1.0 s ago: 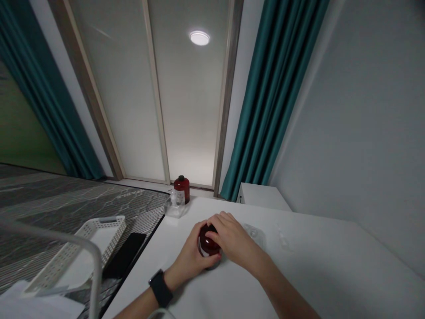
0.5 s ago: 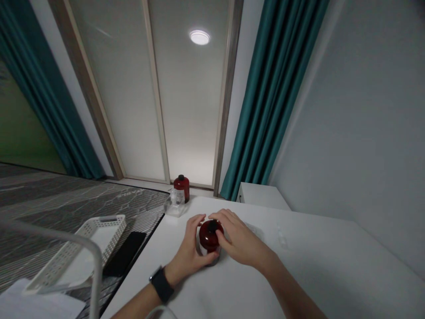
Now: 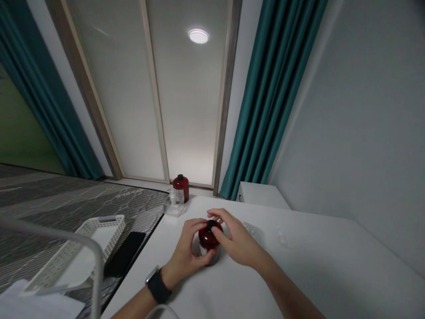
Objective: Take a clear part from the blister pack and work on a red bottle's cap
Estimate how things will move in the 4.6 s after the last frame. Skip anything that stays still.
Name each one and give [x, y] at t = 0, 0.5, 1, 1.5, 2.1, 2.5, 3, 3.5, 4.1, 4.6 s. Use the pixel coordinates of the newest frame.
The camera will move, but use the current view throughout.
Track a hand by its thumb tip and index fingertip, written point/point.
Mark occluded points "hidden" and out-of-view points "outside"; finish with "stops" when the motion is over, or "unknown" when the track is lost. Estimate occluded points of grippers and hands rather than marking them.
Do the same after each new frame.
right hand: [216, 228]/[207, 214] [219, 221]/[210, 212] [221, 219]/[212, 211] [217, 224]/[210, 212] [219, 225]/[210, 212] [218, 228]/[209, 211] [213, 234]/[206, 212] [219, 232]/[207, 212] [216, 231]/[206, 217] [218, 229]/[207, 213]

